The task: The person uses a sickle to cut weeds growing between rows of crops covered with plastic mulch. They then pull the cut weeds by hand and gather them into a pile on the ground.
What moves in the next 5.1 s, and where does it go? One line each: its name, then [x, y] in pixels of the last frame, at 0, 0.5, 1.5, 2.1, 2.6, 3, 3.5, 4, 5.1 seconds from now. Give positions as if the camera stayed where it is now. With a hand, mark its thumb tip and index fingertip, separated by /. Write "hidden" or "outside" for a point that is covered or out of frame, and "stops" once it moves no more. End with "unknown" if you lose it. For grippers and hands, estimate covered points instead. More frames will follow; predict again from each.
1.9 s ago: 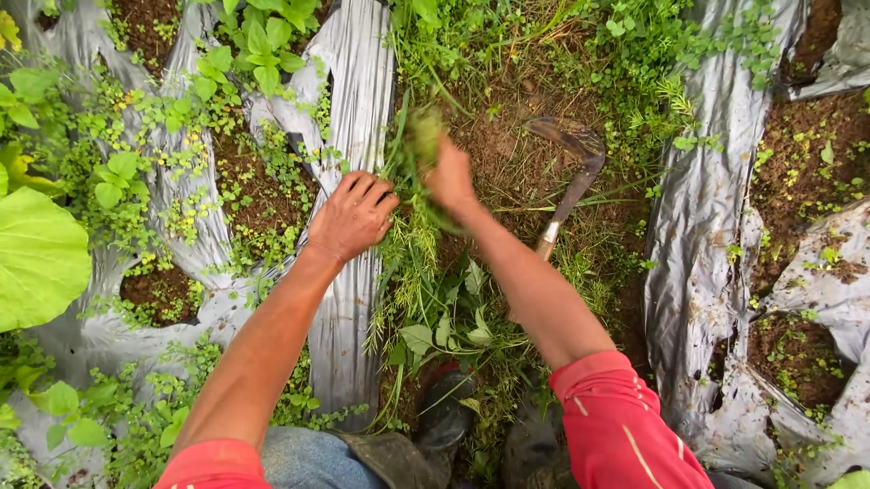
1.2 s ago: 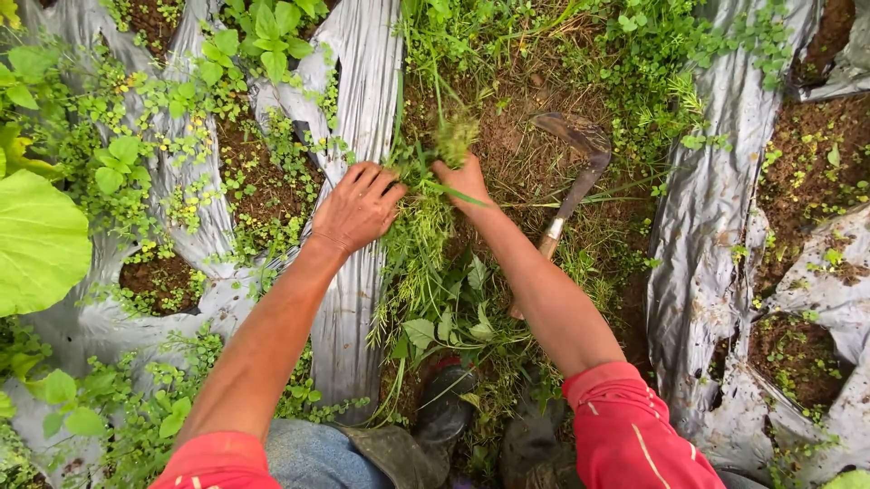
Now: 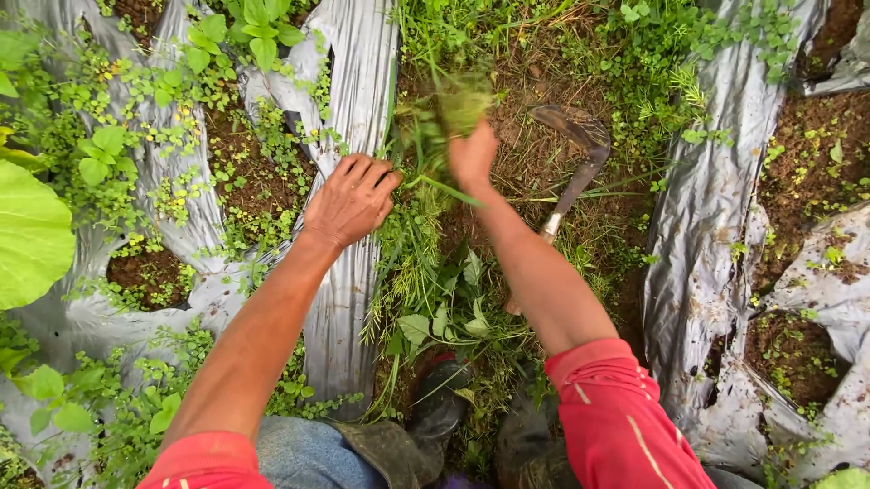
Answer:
curved sickle with wooden handle: [578, 181] [578, 181] [578, 181] [578, 181] [578, 181] [578, 181] [564, 199] [524, 140] [550, 120]
small bunch of feathery weeds: [462, 106] hidden hidden hidden [486, 160] [612, 261] [587, 205] stops
right hand: [446, 132]/[453, 121] [451, 134]/[432, 111] [438, 134]/[431, 128] [429, 137]/[432, 145] [495, 187]/[499, 170] [595, 274]/[600, 238] [528, 253]/[548, 273] [517, 223]/[528, 205] [523, 196]/[549, 174]

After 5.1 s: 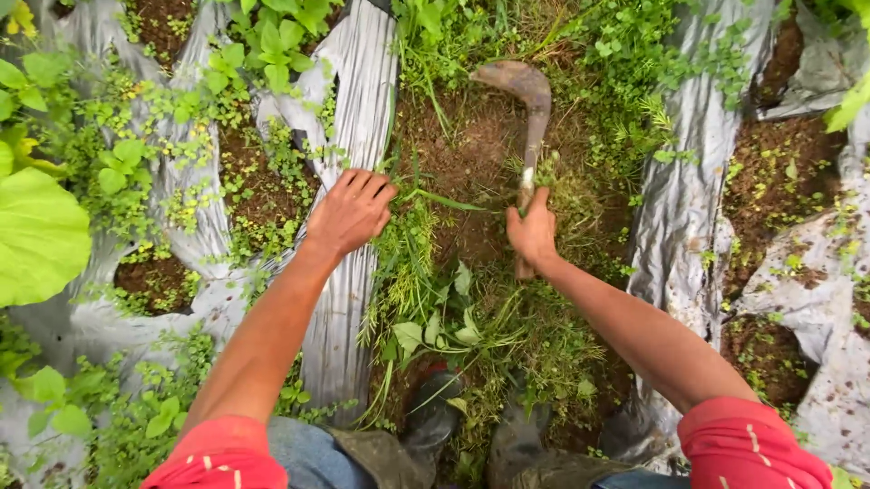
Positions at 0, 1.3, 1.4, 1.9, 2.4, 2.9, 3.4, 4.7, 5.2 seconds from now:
curved sickle with wooden handle: [533, 144] [489, 175] [485, 178] [488, 180] [507, 155] [544, 160] [514, 169] stops
small bunch of feathery weeds: [563, 197] [563, 197] [563, 197] [563, 197] [563, 197] [563, 197] [521, 203] [532, 249] [532, 249]
left hand: [384, 202]/[389, 190] [385, 205]/[388, 193] [385, 204]/[387, 192] [384, 205]/[384, 194] [385, 205]/[387, 193] [386, 206]/[388, 194] [384, 206]/[385, 195] [399, 255]/[399, 225] [392, 234]/[395, 199]
right hand: [509, 211]/[533, 192] [495, 244]/[506, 211] [500, 248]/[509, 220] [494, 249]/[511, 218] [498, 227]/[507, 210] [526, 216]/[535, 211] [531, 237]/[534, 205] [438, 261]/[435, 255] [434, 264]/[437, 238]

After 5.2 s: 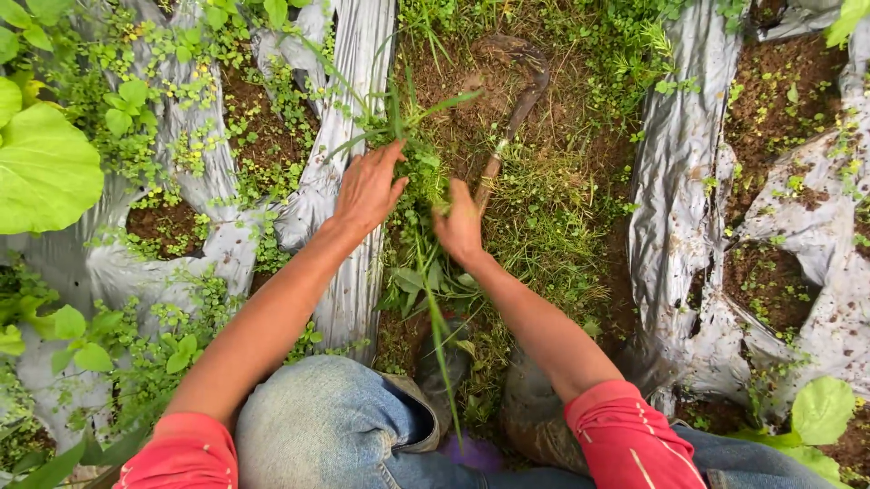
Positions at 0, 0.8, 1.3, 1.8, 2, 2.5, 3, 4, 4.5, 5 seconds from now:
bunch of feathery weeds with a long stalk: [426, 177] [419, 157] [427, 166] [418, 155] [414, 154] [421, 146] [438, 136] [426, 142] [446, 142] [441, 144]
left hand: [400, 177]/[402, 141] [375, 166]/[398, 149] [368, 163]/[393, 147] [359, 164]/[383, 142] [360, 168]/[382, 143] [367, 166]/[386, 144] [367, 166]/[380, 141] [355, 163]/[372, 143] stops
right hand: [442, 212]/[444, 186] [395, 201]/[404, 184] [421, 207]/[425, 200] [403, 190]/[411, 199] [406, 197]/[410, 196] [410, 193]/[411, 174] [456, 153]/[465, 141] [411, 175]/[396, 164] [397, 185]/[394, 161] [408, 172]/[403, 171]

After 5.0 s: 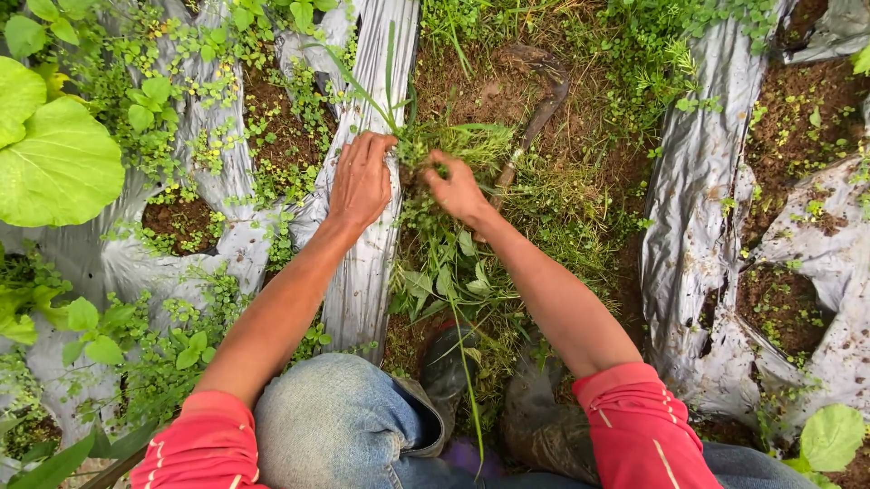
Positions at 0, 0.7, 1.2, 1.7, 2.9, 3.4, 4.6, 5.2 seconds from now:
bunch of feathery weeds with a long stalk: [459, 149] [451, 162] [464, 138] [428, 163] [455, 172] [469, 141] [468, 143] [447, 136]
right hand: [424, 175]/[419, 174] [425, 201]/[442, 192] [460, 174]/[464, 173] [416, 223]/[418, 200] [434, 223]/[444, 213] [468, 172]/[478, 154] [470, 164]/[469, 156] [449, 145]/[449, 136]

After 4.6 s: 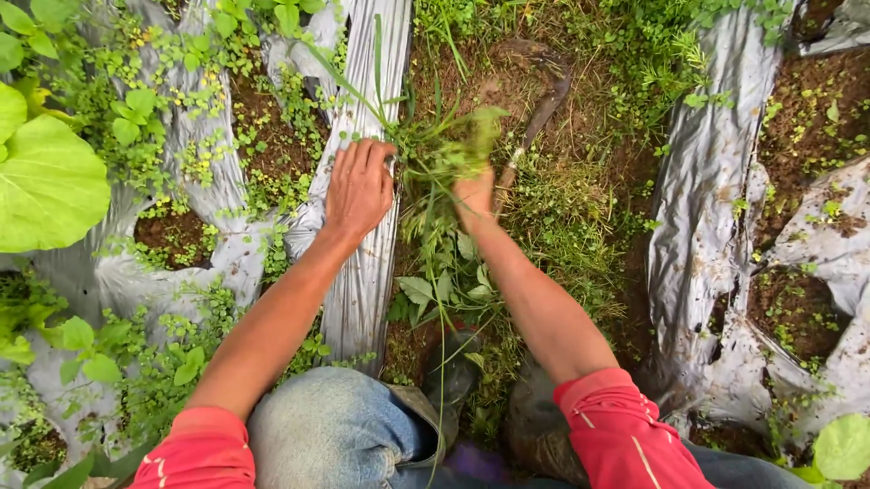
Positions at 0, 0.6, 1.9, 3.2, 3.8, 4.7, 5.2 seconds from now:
bunch of feathery weeds with a long stalk: [466, 143] [446, 135] [418, 173] [422, 200] [432, 208] [562, 180] [573, 212]
right hand: [469, 165]/[468, 156] [446, 147]/[447, 137] [444, 215]/[431, 186] [424, 230]/[441, 204] [457, 241]/[458, 231] [596, 178]/[596, 147] [582, 203]/[619, 192]

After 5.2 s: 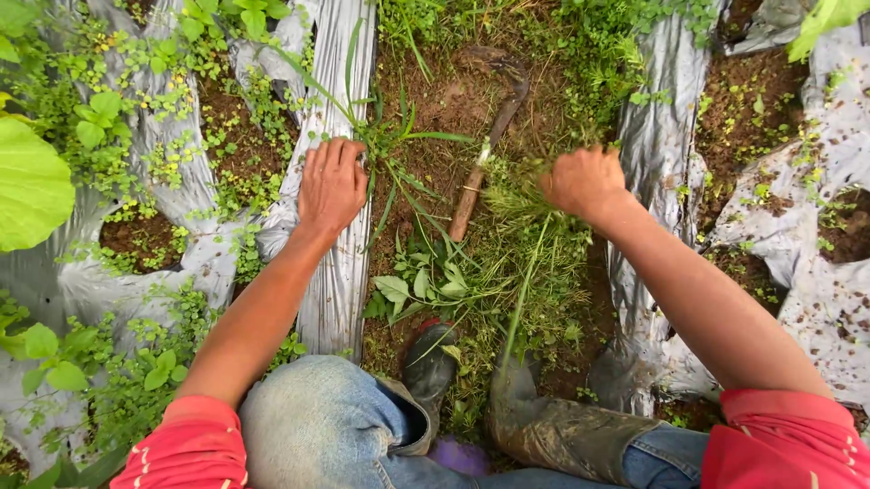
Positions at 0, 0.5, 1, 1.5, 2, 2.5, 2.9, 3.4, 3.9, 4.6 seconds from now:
curved sickle with wooden handle: [500, 122] [500, 122] [502, 124] [464, 176] [452, 190] [475, 173] [483, 162] stops
bunch of feathery weeds with a long stalk: [527, 194] [569, 185] stops
tuft of long-bladed grass: [382, 137] [382, 137] [354, 170] [350, 172] [343, 178] [396, 204] [369, 195] [352, 202] [356, 207] [357, 207]
left hand: [353, 166]/[362, 154] [396, 166]/[387, 101] [378, 162]/[379, 167] [382, 164]/[378, 168] [387, 174]/[377, 173] [417, 201]/[423, 213] [395, 193]/[389, 191] [372, 185]/[368, 183] [376, 182]/[371, 182] [378, 181]/[376, 179]
right hand: [544, 195]/[577, 184] [482, 177]/[477, 164] [467, 168]/[485, 168] [448, 233]/[449, 231] [439, 248]/[442, 233] [459, 220]/[462, 212] [445, 190]/[446, 179] [377, 135]/[366, 130] [372, 103]/[388, 68] [425, 111]/[424, 87]

